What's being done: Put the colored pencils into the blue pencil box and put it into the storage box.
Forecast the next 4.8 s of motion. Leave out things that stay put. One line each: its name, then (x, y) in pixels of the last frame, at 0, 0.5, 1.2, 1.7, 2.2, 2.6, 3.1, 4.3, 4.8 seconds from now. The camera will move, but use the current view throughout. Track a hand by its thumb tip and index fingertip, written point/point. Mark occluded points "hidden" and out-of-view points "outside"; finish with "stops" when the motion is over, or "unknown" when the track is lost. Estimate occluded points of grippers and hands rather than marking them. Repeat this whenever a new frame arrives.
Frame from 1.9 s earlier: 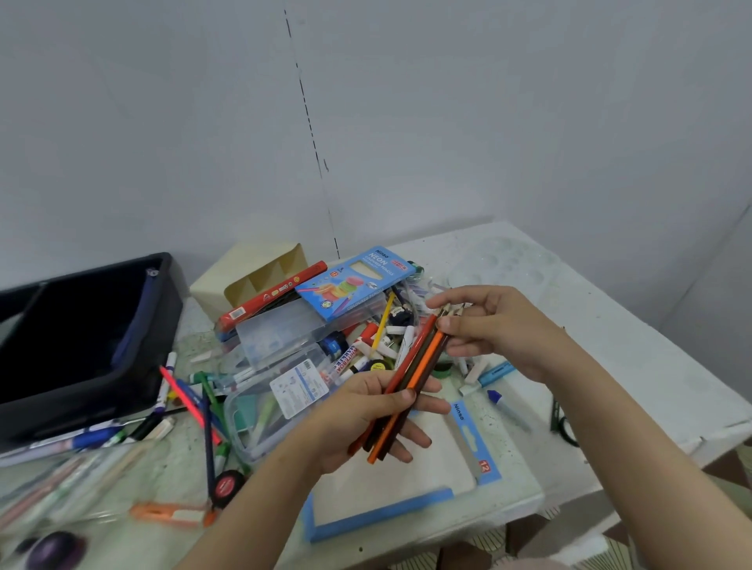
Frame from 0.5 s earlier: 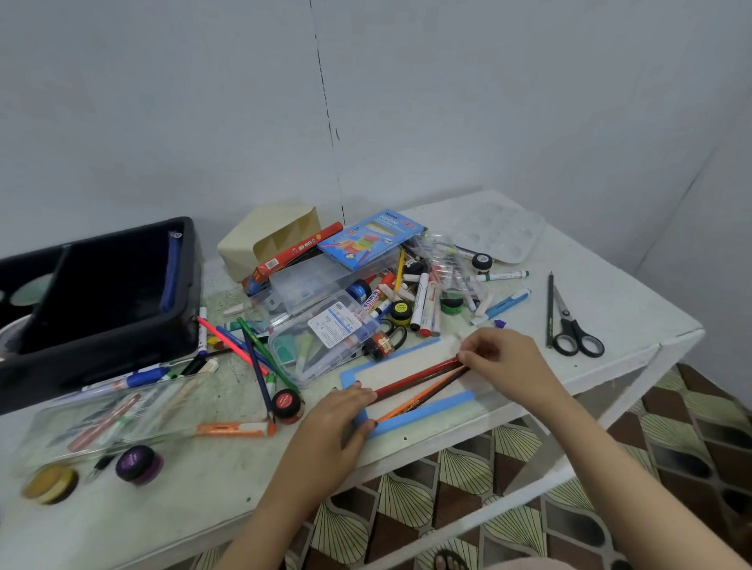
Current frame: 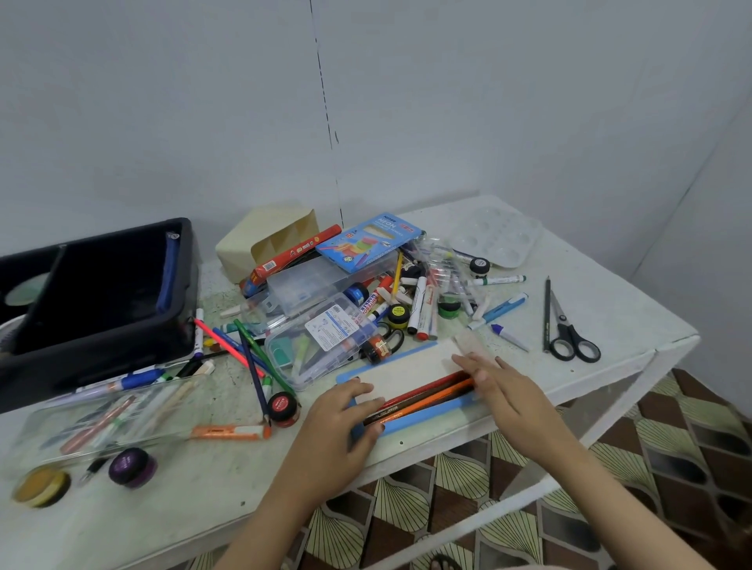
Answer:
dark green pencil: (546, 315) (546, 315) (550, 301) (547, 287) (405, 311) (365, 321) (344, 301) (372, 300) (372, 302)
yellow pencil: (397, 275) (397, 275) (397, 275) (397, 275) (397, 275) (401, 256) (389, 253) (367, 310) (366, 313)
left hand: (384, 424)/(388, 395) (385, 425)/(389, 391) (394, 407)/(401, 388) (405, 351)/(421, 337) (414, 313)/(427, 304) (352, 307)/(371, 297) (332, 291)/(350, 278) (374, 292)/(386, 283) (369, 293)/(383, 281)
right hand: (475, 370)/(447, 354) (493, 389)/(462, 364) (541, 315)/(548, 322) (548, 299)/(551, 321) (428, 347)/(435, 352) (404, 296)/(391, 285) (393, 211)/(391, 193) (475, 253)/(490, 230) (421, 252)/(426, 258)

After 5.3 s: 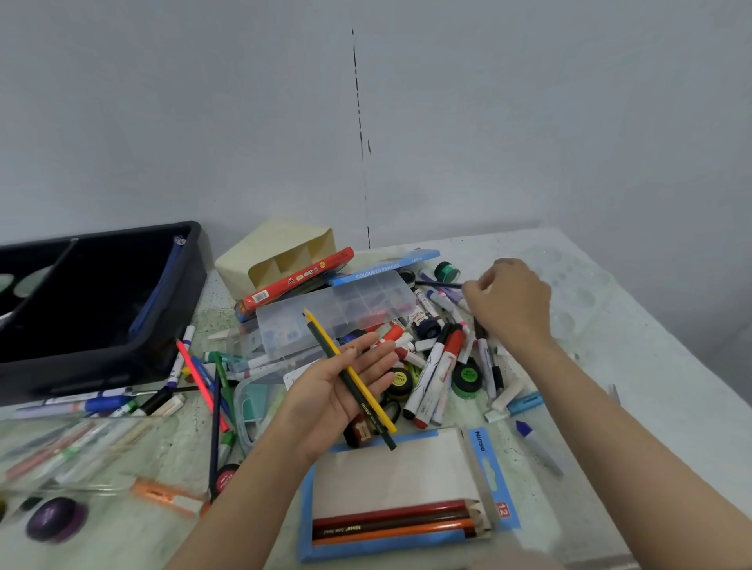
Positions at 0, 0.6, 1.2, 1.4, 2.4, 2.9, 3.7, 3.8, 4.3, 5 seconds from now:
dark green pencil: (350, 383) (401, 395) (355, 395) (350, 390) (280, 400) (164, 434) (54, 541) (54, 544) (54, 561) (112, 569)
yellow pencil: (350, 371) (406, 381) (364, 389) (359, 383) (284, 385) (171, 428) (49, 532) (49, 535) (46, 554) (102, 569)
dark purple pencil: (452, 286) (431, 372) (372, 379) (368, 372) (288, 379) (168, 425) (32, 532) (29, 537) (16, 566) outside
bright green pencil: (226, 390) (226, 390) (226, 390) (226, 390) (226, 390) (226, 390) (226, 390) (216, 391) (205, 366) (197, 527)
white marker with red cap: (439, 376) (439, 376) (439, 376) (439, 376) (436, 384) (467, 370) stops
left hand: (360, 350)/(384, 338) (420, 357)/(454, 355) (375, 365)/(399, 348) (369, 360)/(391, 341) (296, 360)/(316, 341) (175, 413)/(218, 366) (69, 496)/(103, 456) (69, 502)/(103, 460) (71, 514)/(110, 472) (135, 522)/(187, 482)
right hand: (475, 278)/(482, 295) (422, 287)/(426, 284) (509, 326)/(501, 312) (502, 326)/(482, 313) (433, 348)/(423, 336) (390, 358)/(385, 349) (214, 422)/(219, 421) (213, 420)/(222, 415) (167, 395)/(179, 398) (156, 537)/(125, 545)

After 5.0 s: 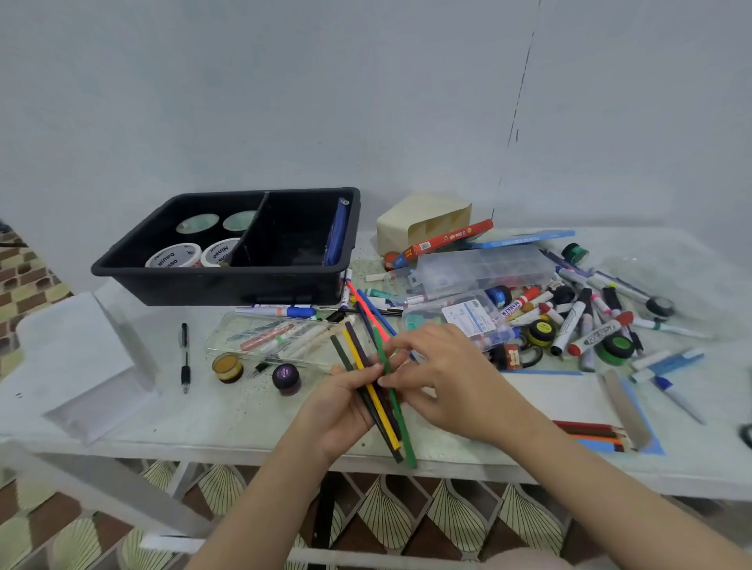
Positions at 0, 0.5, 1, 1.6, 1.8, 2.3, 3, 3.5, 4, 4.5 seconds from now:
dark green pencil: (365, 397) (355, 389) (373, 395) (391, 393) (405, 404) (435, 470) (522, 395) (569, 383) (566, 376) (559, 395)
yellow pencil: (371, 389) (358, 380) (373, 384) (396, 387) (409, 396) (438, 483) (524, 403) (574, 390) (554, 387) (555, 394)
dark purple pencil: (375, 382) (362, 373) (384, 384) (401, 384) (415, 394) (449, 488) (533, 406) (578, 394) (560, 394) (558, 399)
bright green pencil: (395, 397) (383, 374) (384, 373) (410, 381) (421, 392) (453, 492) (531, 394) (574, 380) (561, 399) (567, 406)
left hand: (386, 367)/(407, 355) (368, 359)/(380, 339) (382, 357)/(401, 341) (412, 360)/(433, 349) (432, 376)/(455, 364) (479, 482)/(518, 510) (536, 389)/(543, 383) (510, 405)/(515, 357) (533, 417)/(521, 367) (535, 419)/(516, 373)
right hand: (398, 382)/(378, 381) (410, 424)/(400, 401) (427, 422)/(412, 398) (439, 454)/(436, 402) (459, 441)/(455, 400) (484, 408)/(468, 405) (590, 381)/(573, 368) (630, 377)/(618, 365) (601, 376)/(587, 360) (614, 390)/(594, 361)

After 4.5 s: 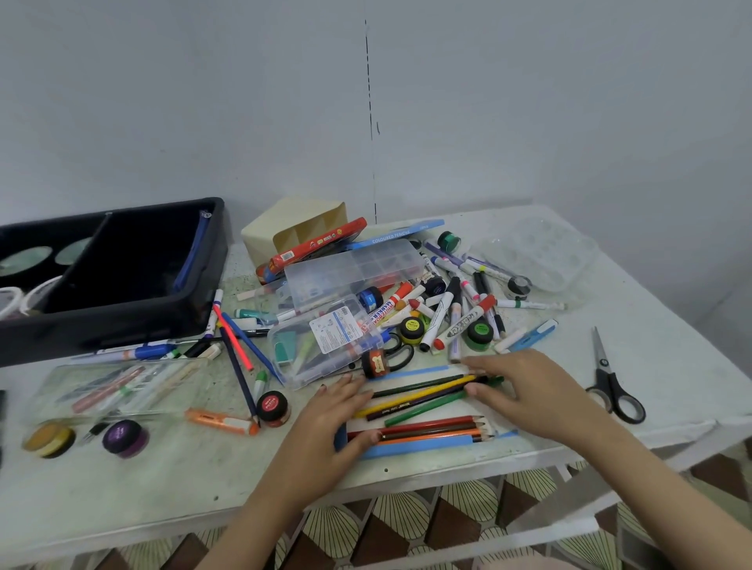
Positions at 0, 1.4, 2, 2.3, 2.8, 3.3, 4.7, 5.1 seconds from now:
navy pencil: (239, 374) (239, 374) (239, 374) (239, 374) (239, 374) (231, 359) (178, 333) (185, 327)
neon pink pencil: (233, 337) (233, 337) (233, 337) (233, 337) (233, 337) (233, 337) (245, 290) (202, 316)
left hand: (384, 434)/(377, 382) (385, 436)/(386, 393) (384, 430)/(375, 393) (369, 419)/(359, 385) (233, 405)/(243, 367) (189, 384)/(203, 349) (173, 309)/(194, 300) (172, 300)/(188, 284)
right hand: (462, 385)/(453, 354) (484, 414)/(458, 380) (468, 411)/(453, 379) (454, 386)/(449, 383) (326, 377)/(322, 376) (237, 376)/(257, 374) (243, 290)/(243, 306) (193, 325)/(208, 338)

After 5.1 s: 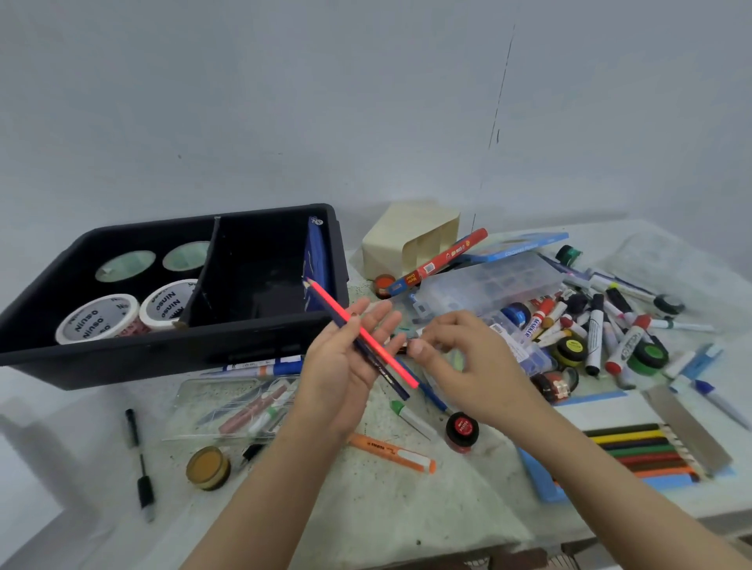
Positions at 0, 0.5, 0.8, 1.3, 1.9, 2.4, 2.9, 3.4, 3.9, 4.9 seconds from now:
navy pencil: (358, 344) (305, 363) (344, 371) (388, 396) (367, 390) (373, 389) (369, 394) (364, 397) (326, 383) (211, 383)
neon pink pencil: (362, 333) (311, 353) (350, 362) (397, 396) (377, 388) (382, 387) (378, 391) (374, 393) (335, 380) (217, 373)
blue pencil: (427, 389) (390, 340) (375, 345) (407, 367) (381, 357) (385, 359) (381, 362) (377, 363) (337, 343) (206, 345)
clear plastic case with white label: (499, 347) (499, 347) (499, 347) (494, 352) (487, 359) (505, 345) (504, 341) (507, 340) (499, 345) (499, 345)
long clear plastic lid: (244, 408) (244, 408) (244, 408) (244, 408) (244, 408) (244, 408) (244, 408) (244, 408) (244, 408) (298, 405)
left hand: (356, 315)/(372, 299) (304, 337)/(322, 317) (350, 345)/(371, 331) (415, 378)/(440, 368) (391, 372)/(410, 354) (395, 374)/(414, 357) (391, 375)/(409, 359) (387, 378)/(405, 362) (347, 361)/(369, 341) (223, 354)/(241, 325)
right hand: (407, 346)/(409, 360) (401, 354)/(407, 363) (409, 332)/(403, 332) (408, 329)/(402, 334) (437, 385)/(423, 320) (451, 391)/(432, 375) (465, 404)/(458, 400) (465, 415)/(456, 413) (423, 388)/(418, 387) (371, 363)/(371, 358)

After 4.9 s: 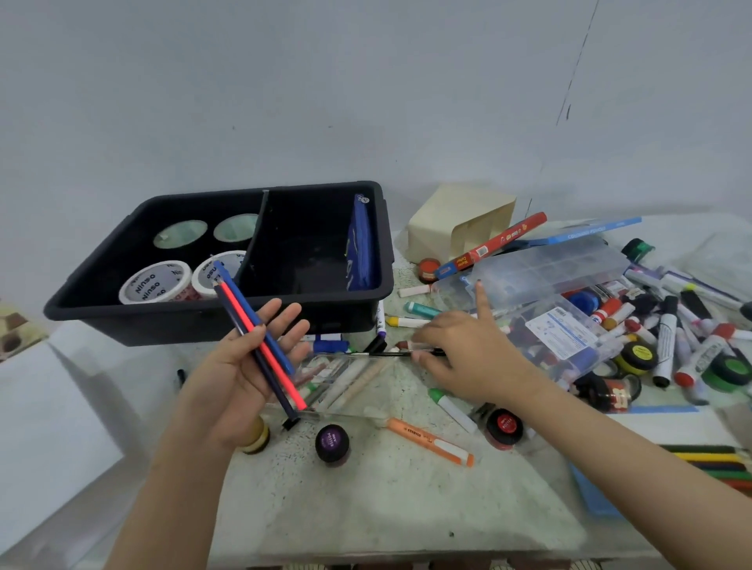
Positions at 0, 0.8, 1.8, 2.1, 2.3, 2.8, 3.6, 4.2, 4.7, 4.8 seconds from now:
navy pencil: (256, 354) (152, 357) (336, 345) (405, 338) (446, 339) (486, 340) (530, 322) (546, 306) (546, 291) (545, 279)
neon pink pencil: (262, 344) (159, 348) (342, 340) (411, 334) (453, 336) (492, 337) (534, 318) (550, 302) (550, 287) (549, 275)
blue pencil: (254, 316) (143, 322) (340, 310) (409, 303) (450, 307) (485, 312) (525, 297) (541, 283) (540, 267) (540, 256)
clear plastic case with white label: (550, 343) (550, 343) (561, 339) (553, 344) (582, 332) stops
translucent compartment box: (546, 271) (546, 271) (546, 271) (546, 271) (546, 271) (546, 271) (551, 270) (549, 268) (537, 257) (537, 250)
long clear plastic lid: (335, 382) (296, 358) (272, 387) stops
left hand: (269, 327)/(288, 299) (160, 335)/(177, 301) (348, 322)/(371, 300) (422, 316)/(441, 295) (463, 316)/(480, 297) (498, 318)/(514, 302) (538, 297)/(544, 284) (553, 280)/(560, 268) (551, 264)/(557, 251) (550, 252)/(557, 238)
right hand: (414, 349)/(412, 344) (376, 355)/(370, 324) (511, 403)/(499, 362) (504, 356)/(480, 328) (592, 323)/(572, 296) (593, 345)/(556, 324) (634, 282)/(616, 248) (650, 273)/(632, 242) (644, 255)/(616, 222) (651, 247)/(623, 218)

